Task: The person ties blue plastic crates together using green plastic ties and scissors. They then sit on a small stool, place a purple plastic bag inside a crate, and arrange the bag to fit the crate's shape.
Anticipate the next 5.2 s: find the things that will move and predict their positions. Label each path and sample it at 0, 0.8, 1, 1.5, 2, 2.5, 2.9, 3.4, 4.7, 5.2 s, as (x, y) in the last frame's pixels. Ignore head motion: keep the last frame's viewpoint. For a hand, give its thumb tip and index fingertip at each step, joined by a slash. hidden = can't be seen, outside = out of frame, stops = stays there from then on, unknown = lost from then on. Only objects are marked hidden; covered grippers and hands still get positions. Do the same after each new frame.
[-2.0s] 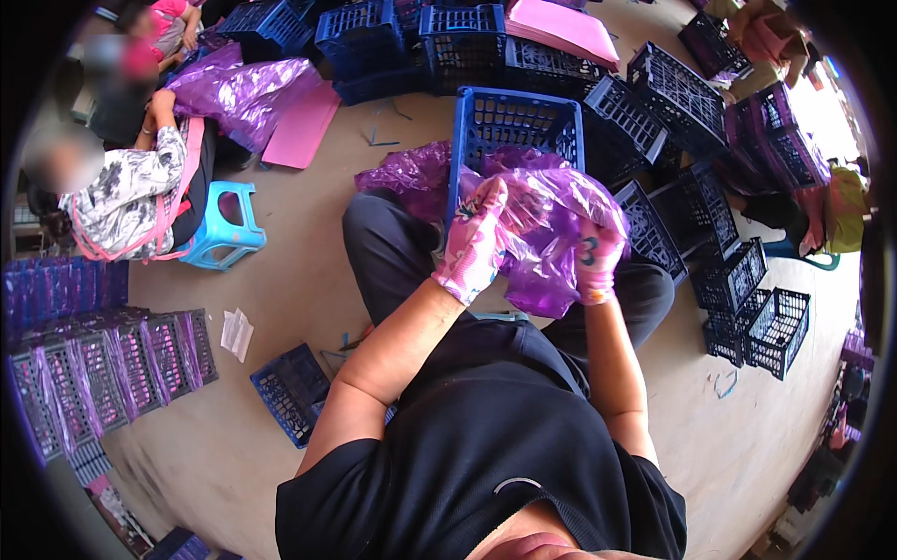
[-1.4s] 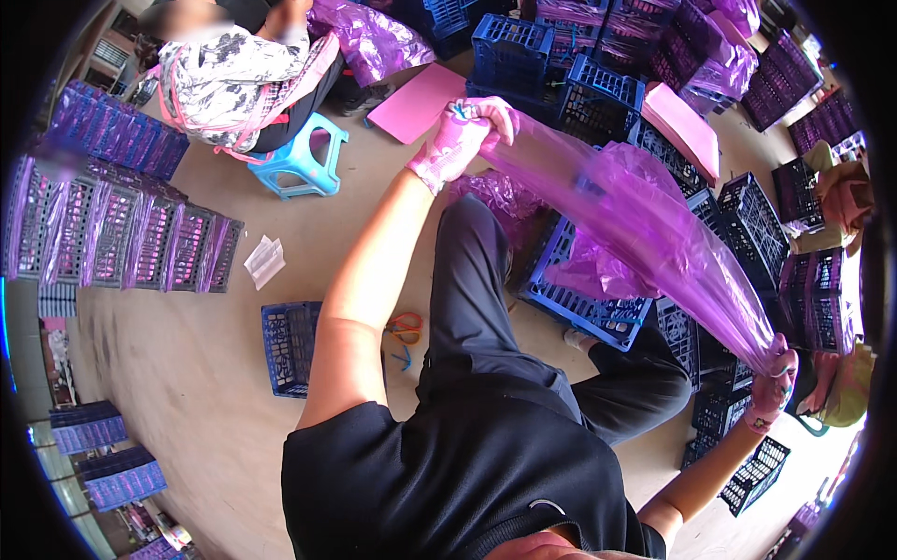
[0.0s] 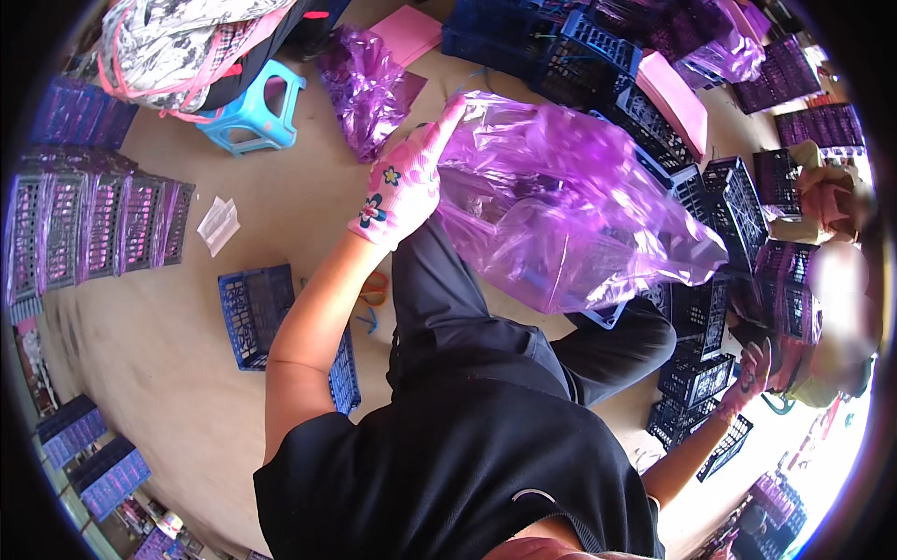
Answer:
translucent purple plastic bag: (568, 210) (575, 224) (640, 256) (647, 321) (620, 308) (597, 287) (620, 300) (620, 296) (638, 283) (658, 290)
left hand: (430, 165)/(464, 107) (421, 193)/(446, 169) (442, 151)/(475, 119) (621, 278)/(649, 216) (633, 236)/(636, 235) (604, 231)/(611, 179) (624, 210)/(634, 207) (618, 213)/(599, 236) (608, 168)/(605, 186) (546, 88)/(561, 65)
right hand: (753, 356)/(766, 338) (720, 238)/(721, 215) (772, 342)/(774, 334) (731, 350)/(738, 333) (708, 330)/(714, 313) (719, 322)/(716, 312) (707, 348)/(697, 346) (667, 301)/(689, 275) (702, 297)/(731, 285) (759, 386)/(758, 383)

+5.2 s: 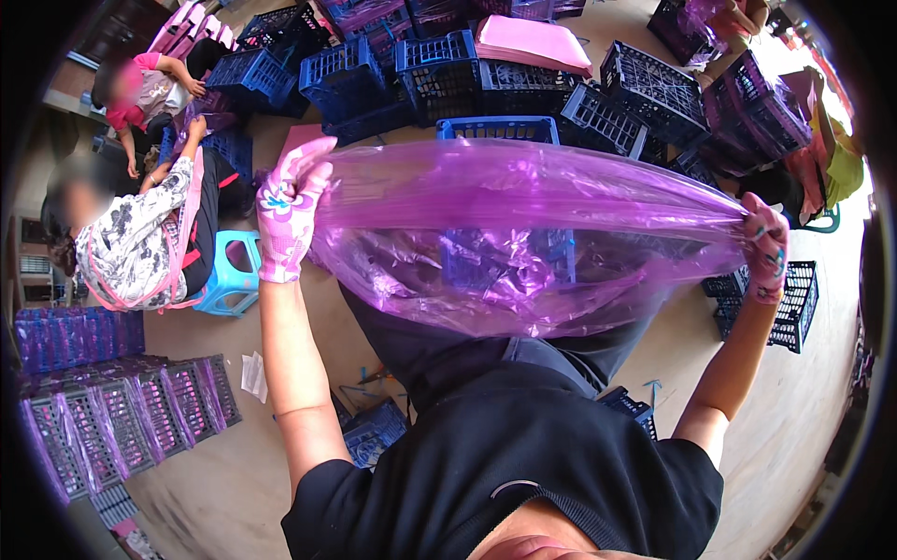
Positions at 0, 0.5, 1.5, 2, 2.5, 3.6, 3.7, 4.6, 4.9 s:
translucent purple plastic bag: (519, 235) (507, 224) (500, 212) (492, 225) (493, 230) (501, 212) stops
left hand: (324, 168)/(324, 143) (344, 164)/(357, 149) (374, 195)/(381, 182) (377, 274)/(389, 257) (441, 300)/(442, 280) (527, 277)/(552, 283) (525, 276)/(550, 282) (530, 283)/(547, 292) (525, 293)/(535, 297)
right hand: (751, 229)/(747, 227) (662, 175)/(649, 154) (627, 200)/(612, 196) (613, 292)/(600, 279) (564, 312)/(563, 292) (564, 318)/(560, 294) (564, 315)/(561, 292) (545, 316)/(542, 303) (537, 316)/(532, 322)

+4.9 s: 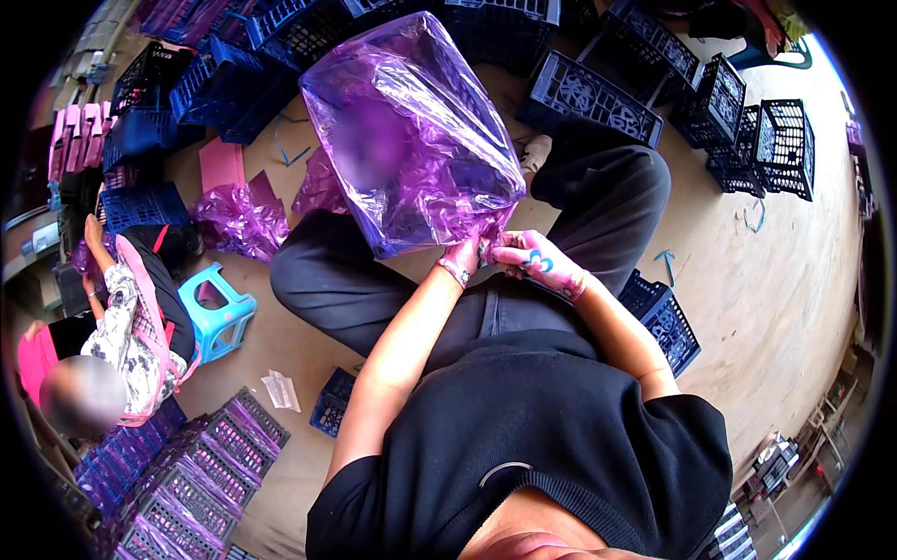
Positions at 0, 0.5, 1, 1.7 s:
left hand: (485, 213)/(499, 212) (493, 208)/(509, 209) (456, 243)/(475, 243) (482, 223)/(479, 201)
right hand: (500, 245)/(498, 252) (510, 226)/(507, 222) (504, 233)/(500, 242) (484, 225)/(481, 210)

